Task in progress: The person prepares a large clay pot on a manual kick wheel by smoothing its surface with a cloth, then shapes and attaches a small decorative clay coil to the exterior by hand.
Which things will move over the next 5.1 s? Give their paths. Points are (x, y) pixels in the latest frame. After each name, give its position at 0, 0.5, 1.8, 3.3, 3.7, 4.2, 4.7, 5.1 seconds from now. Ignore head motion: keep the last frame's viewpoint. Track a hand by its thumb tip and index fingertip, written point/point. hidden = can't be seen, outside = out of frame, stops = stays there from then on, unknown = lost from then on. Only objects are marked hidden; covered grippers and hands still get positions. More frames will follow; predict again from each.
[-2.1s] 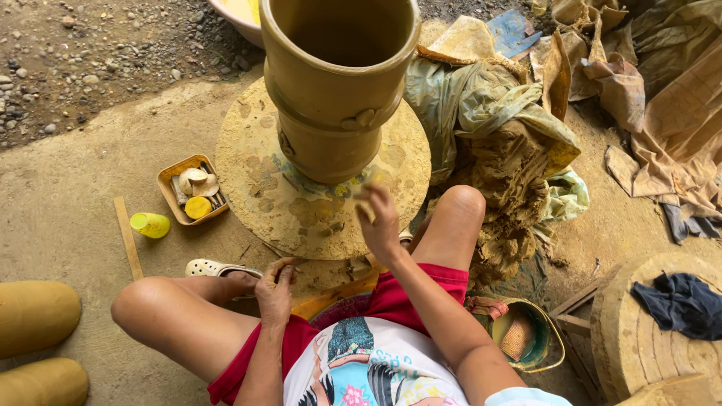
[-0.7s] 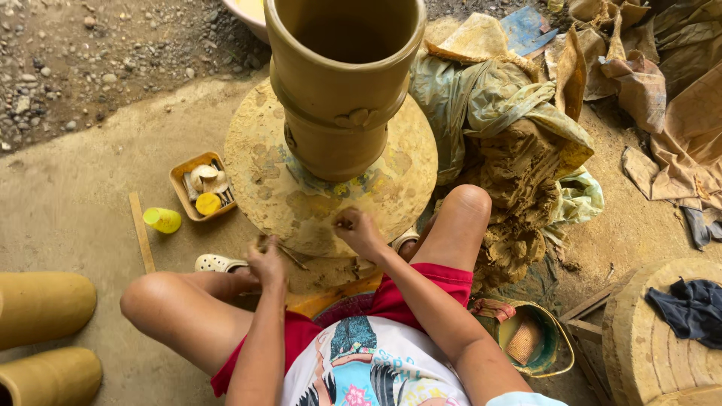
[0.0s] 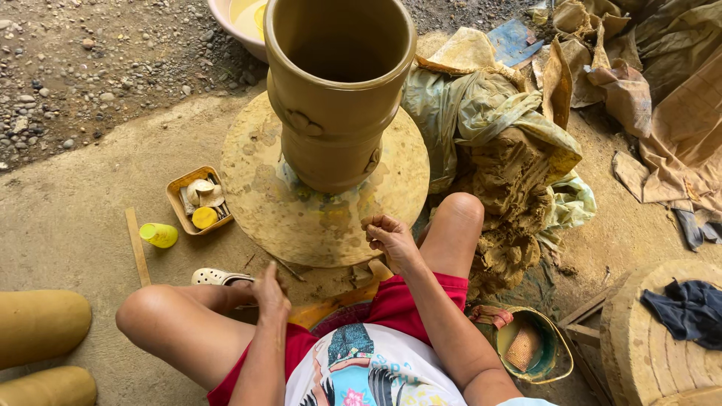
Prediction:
small clay coil: (368, 223) (373, 221) (372, 223) hidden (338, 272) (334, 281) stops
left hand: (276, 265)/(276, 267) (297, 262)/(301, 275) (308, 261)/(310, 265) (302, 261)/(306, 250) (334, 278)/(346, 266) (338, 284)/(321, 252) (337, 284)/(316, 252) (343, 288)/(320, 251)
right hand: (370, 226)/(365, 224) (376, 223)/(371, 221) (373, 223)/(369, 222) (338, 254)/(335, 238) (343, 285)/(343, 266) (346, 293)/(344, 273) (346, 298)/(343, 270) (347, 296)/(345, 278)

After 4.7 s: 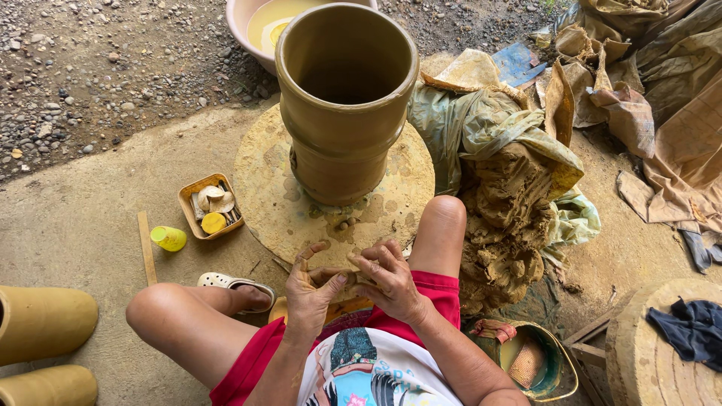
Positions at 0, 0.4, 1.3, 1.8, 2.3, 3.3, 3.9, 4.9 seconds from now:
small clay coil: (347, 271) (346, 274) (352, 274) (347, 274) (345, 268) (341, 142) (346, 145) (343, 148)
left hand: (345, 275)/(326, 244) (350, 279)/(330, 244) (352, 287)/(322, 247) (346, 276)/(320, 235) (350, 273)/(341, 249) (347, 146)/(342, 138) (349, 147)/(348, 140) (355, 152)/(288, 131)
right hand: (353, 287)/(352, 260) (354, 286)/(354, 267) (358, 284)/(360, 266) (360, 283)/(355, 268) (355, 278)/(353, 258) (382, 246)/(383, 234) (386, 245)/(388, 234) (386, 235)/(384, 228)

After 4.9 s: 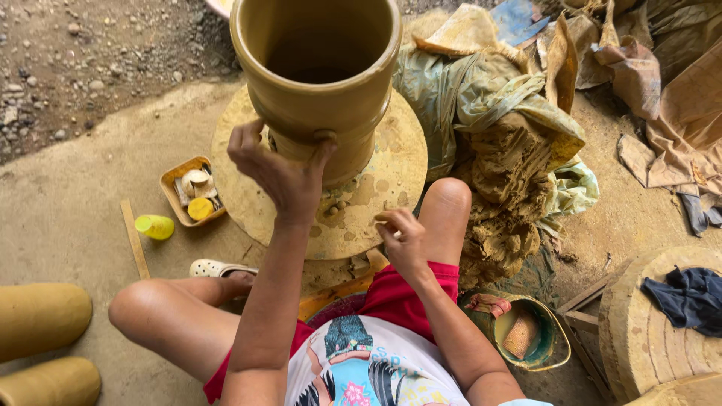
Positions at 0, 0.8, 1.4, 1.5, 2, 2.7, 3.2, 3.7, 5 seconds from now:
small clay coil: (382, 220) (355, 199) (340, 258) (339, 258) (338, 257) (332, 265) (341, 267) stops
left hand: (334, 144)/(256, 124) (320, 247)/(310, 230) (345, 264)/(336, 249) (343, 264)/(336, 251) (337, 263)/(331, 244) (339, 268)/(322, 236) (336, 273)/(317, 233) (338, 284)/(303, 242) (316, 264)/(298, 229)
right hand: (376, 225)/(374, 218) (351, 203)/(350, 200) (350, 254)/(347, 247) (351, 257)/(348, 249) (346, 268)/(338, 249) (341, 280)/(336, 258) (345, 278)/(343, 258) (347, 282)/(348, 263) (346, 275)/(349, 256)

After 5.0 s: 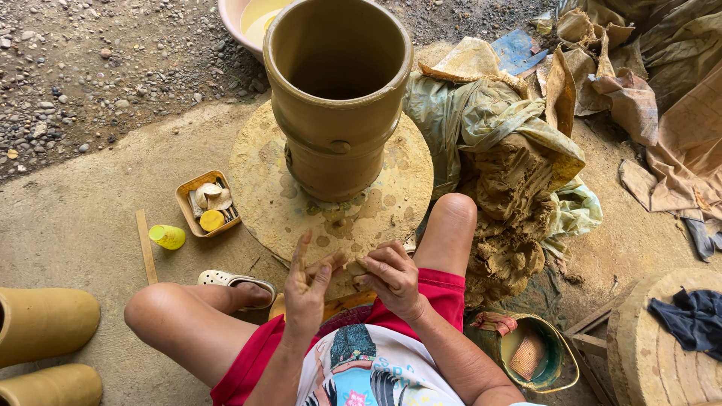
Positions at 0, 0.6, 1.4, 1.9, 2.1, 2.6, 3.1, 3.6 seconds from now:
small clay coil: (353, 268) (355, 267) (376, 147) (366, 141) (365, 142) (363, 144) (369, 147) (369, 147)
left hand: (329, 265)/(312, 233) (349, 273)/(328, 237) (334, 270)/(315, 236) (331, 270)/(311, 236) (330, 271)/(311, 238) (330, 272)/(315, 241) (307, 267)/(289, 239) (321, 271)/(310, 247)
right hand: (357, 276)/(361, 258) (355, 284)/(359, 258) (375, 154)/(381, 143) (368, 145)/(373, 139) (366, 144)/(371, 138) (363, 148)/(409, 108) (374, 191)/(383, 188) (339, 238)/(340, 232)

